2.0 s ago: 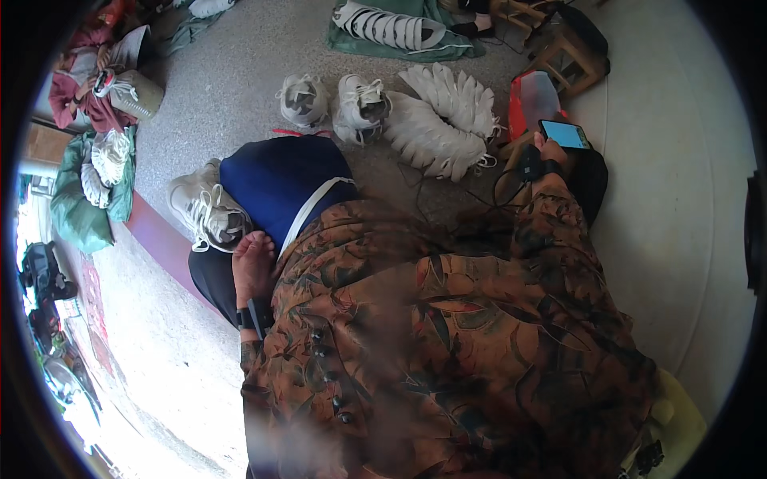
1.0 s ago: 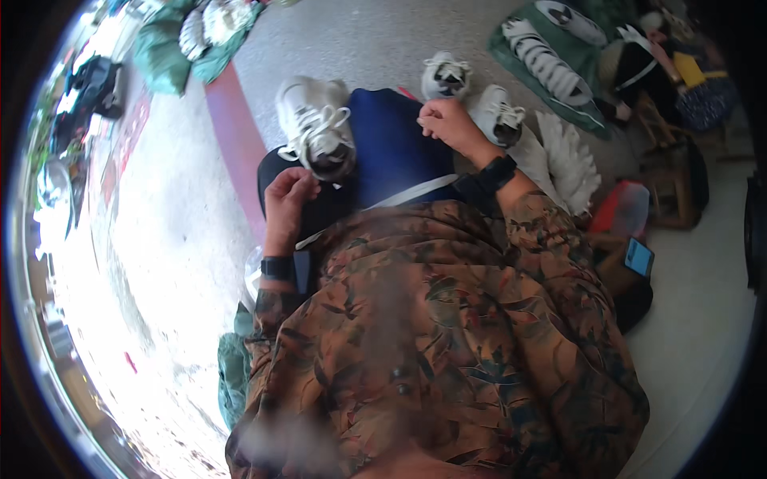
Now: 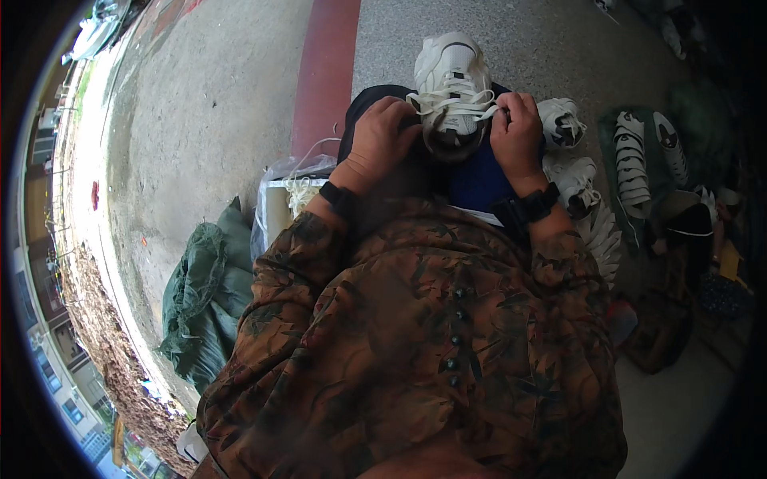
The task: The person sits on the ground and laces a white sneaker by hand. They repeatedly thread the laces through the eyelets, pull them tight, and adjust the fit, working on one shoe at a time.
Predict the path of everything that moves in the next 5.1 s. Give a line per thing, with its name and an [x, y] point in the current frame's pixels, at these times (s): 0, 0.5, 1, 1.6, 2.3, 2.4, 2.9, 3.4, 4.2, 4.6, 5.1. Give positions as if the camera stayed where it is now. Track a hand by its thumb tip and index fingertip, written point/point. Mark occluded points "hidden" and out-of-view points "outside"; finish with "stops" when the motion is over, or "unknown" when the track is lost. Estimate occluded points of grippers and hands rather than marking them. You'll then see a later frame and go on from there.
white sneaker with tied laces: [453, 96] [461, 86] [454, 83] [461, 83] [458, 87] [456, 112] hidden hidden hidden hidden hidden
stack of white sneaker uppers: hidden hidden hidden [561, 95] [411, 33] [430, 57] [454, 88] [461, 87] [465, 78] [459, 97] [459, 97]
flat white shoelace: hidden hidden hidden hidden hidden hidden hidden hidden hidden [460, 207] [465, 167]
left hand: [416, 127]/[412, 114] [403, 123]/[400, 114] [396, 119]/[394, 112] [457, 119]/[462, 111] [399, 87]/[376, 50] [420, 116]/[412, 75] [461, 162]/[469, 153] [465, 164]/[469, 159] [449, 103]/[446, 80] [431, 173]/[431, 170] [452, 164]/[451, 167]
right hand: [499, 109]/[500, 103] [478, 140]/[481, 131] [457, 140]/[452, 132] [583, 126]/[595, 110] [449, 137]/[443, 126] [452, 133]/[449, 127] [466, 111]/[486, 92] [482, 106]/[494, 96] [468, 114]/[481, 96] [485, 206]/[485, 198] [486, 170]/[493, 175]

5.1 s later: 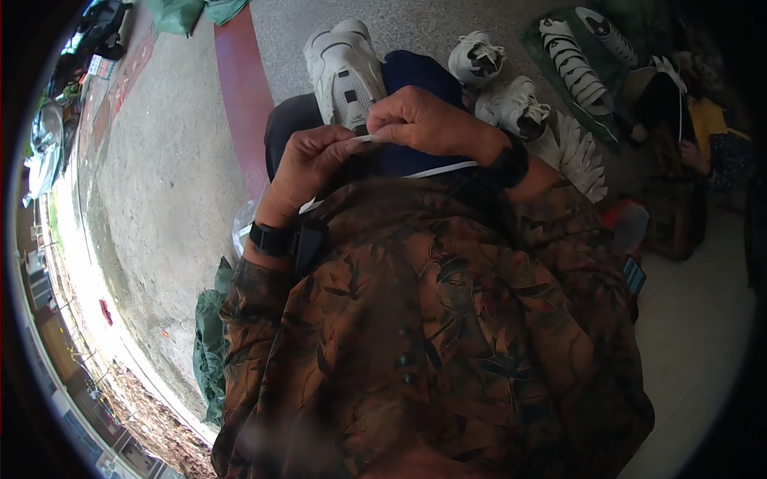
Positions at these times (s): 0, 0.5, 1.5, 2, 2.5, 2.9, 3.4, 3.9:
flat white shoelace: [363, 139] [319, 147] [352, 89] [342, 85] [344, 78] [349, 77] [353, 76] [347, 71]
left hand: [349, 142]/[354, 146] [238, 185]/[235, 184] [351, 92]/[351, 89] [334, 85]/[336, 88] [335, 84]/[336, 85] [340, 79]/[341, 77] [348, 84]/[343, 79] [346, 77]/[340, 73]
right hand: [382, 132]/[393, 134] [383, 110]/[388, 114] [355, 94]/[365, 94] [353, 82]/[361, 74] [353, 72]/[359, 68] [360, 78]/[367, 69] [359, 79]/[360, 65] [358, 71]/[356, 70]

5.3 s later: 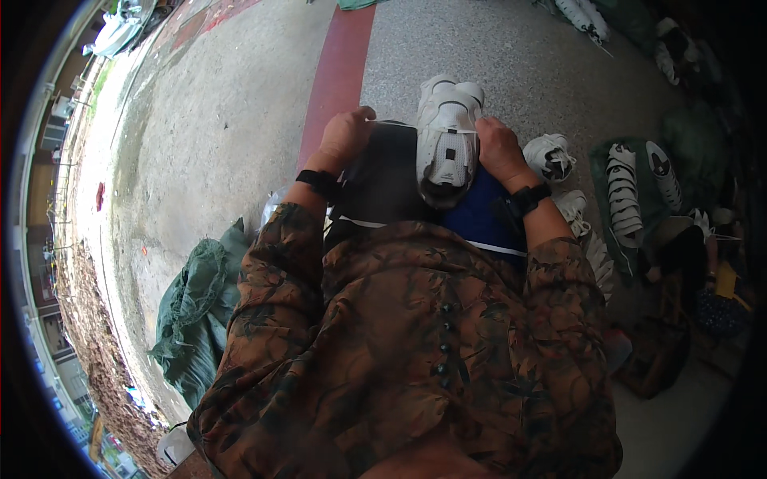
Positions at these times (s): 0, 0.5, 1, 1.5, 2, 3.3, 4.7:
stack of white sneaker uppers: [448, 139] [448, 139] [448, 139] [448, 139] [448, 139] [454, 116] [446, 134]
flat white shoelace: [448, 131] [448, 129] [451, 129] [437, 125] [447, 131] [458, 127] [430, 129]
left hand: [368, 123]/[370, 117] [314, 135]/[313, 132] [254, 168]/[255, 165] [216, 220]/[214, 226] [397, 144]/[394, 155] [452, 146]/[451, 143] [425, 131]/[422, 132]
right hand: [484, 132]/[485, 130] [523, 148]/[526, 151] [674, 240]/[674, 243] [582, 196]/[584, 203] [474, 126]/[476, 128] [466, 135]/[465, 129] [451, 139]/[449, 123]

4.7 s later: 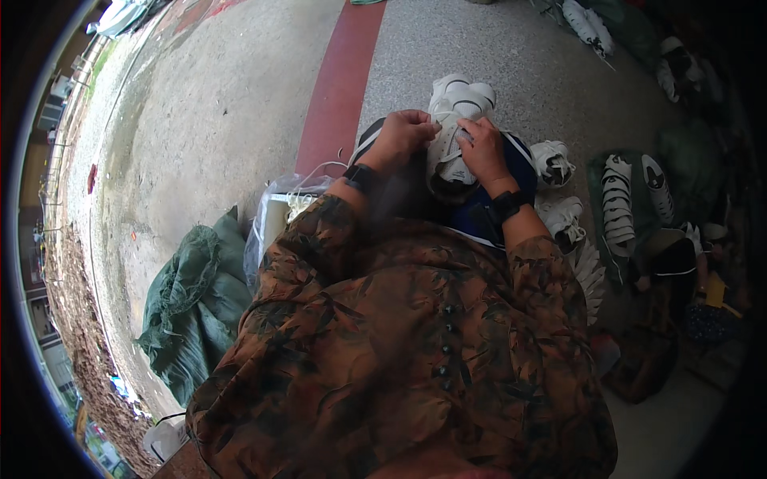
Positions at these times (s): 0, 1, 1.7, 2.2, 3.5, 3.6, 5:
flat white shoelace: [441, 126] [450, 126] [446, 131] [465, 144] [459, 126] [459, 126] [612, 179]
left hand: [436, 127]/[433, 128] [448, 132]/[440, 127] [443, 133]/[440, 129] [442, 135]/[438, 131] [460, 126]/[461, 123] [460, 127]/[462, 124] [456, 152]/[455, 141]
right hand: [460, 137]/[459, 121] [461, 130]/[457, 125] [452, 135]/[456, 130] [490, 154]/[491, 159] [461, 132]/[456, 134] [461, 132]/[456, 135] unknown

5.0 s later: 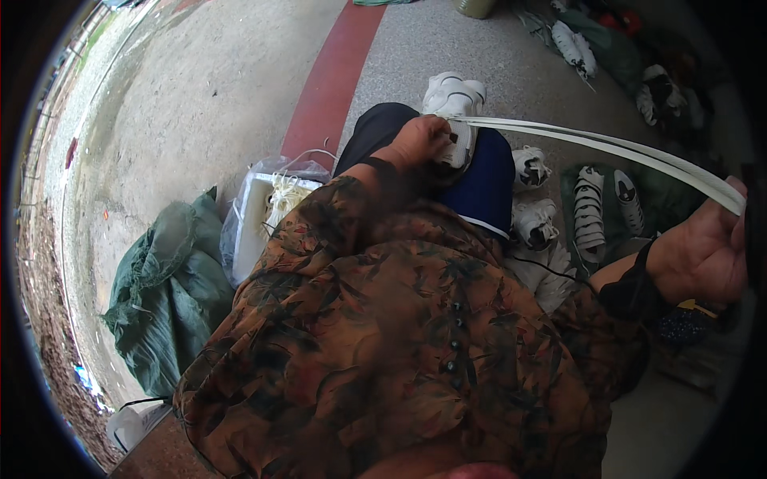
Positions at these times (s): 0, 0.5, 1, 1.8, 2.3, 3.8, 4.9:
flat white shoelace: [593, 140] [594, 150] [528, 151] [440, 164] [438, 163] [438, 164] [441, 194]
left hand: [447, 140]/[446, 130] [436, 112]/[437, 107] [467, 170]/[464, 163] [472, 179]/[461, 175] [465, 183]/[455, 177] [471, 184]/[454, 180] [496, 202]/[485, 191]

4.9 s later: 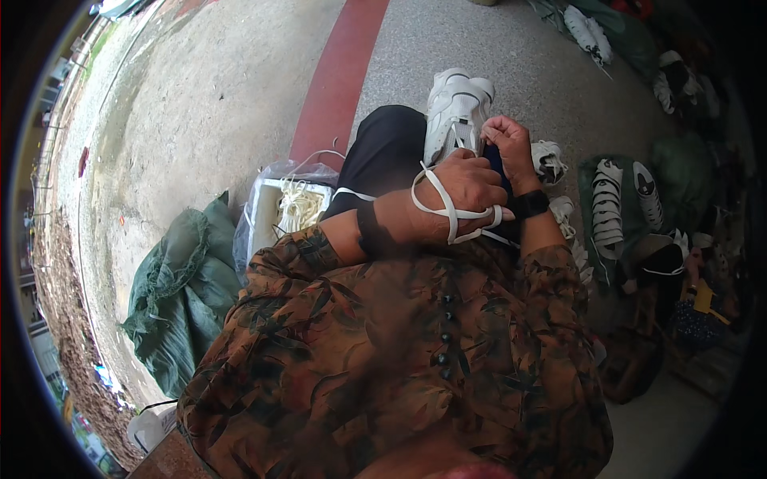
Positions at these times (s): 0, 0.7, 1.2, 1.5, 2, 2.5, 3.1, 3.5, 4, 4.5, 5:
flat white shoelace: [447, 204] [446, 195] [450, 169] [469, 168] [448, 130] [461, 125] [461, 128] [456, 124] [458, 118] stops
left hand: [502, 218]/[490, 206] [505, 224]/[488, 212] [500, 215]/[483, 205] [471, 197]/[462, 194] [291, 175]/[294, 186] [450, 131]/[446, 123] [432, 132]/[435, 130] [427, 119]/[426, 116] [441, 128]/[437, 116] [394, 114]/[394, 114] [242, 172]/[243, 173]
right hand: [486, 127]/[482, 128] [465, 135]/[468, 129] [472, 114]/[470, 113] [526, 121]/[520, 122] [544, 229]/[547, 226] [478, 132]/[474, 123] [483, 141]/[476, 129] [486, 140]/[480, 134] [466, 140]/[477, 123] [514, 148]/[510, 145] [596, 250]/[594, 252]

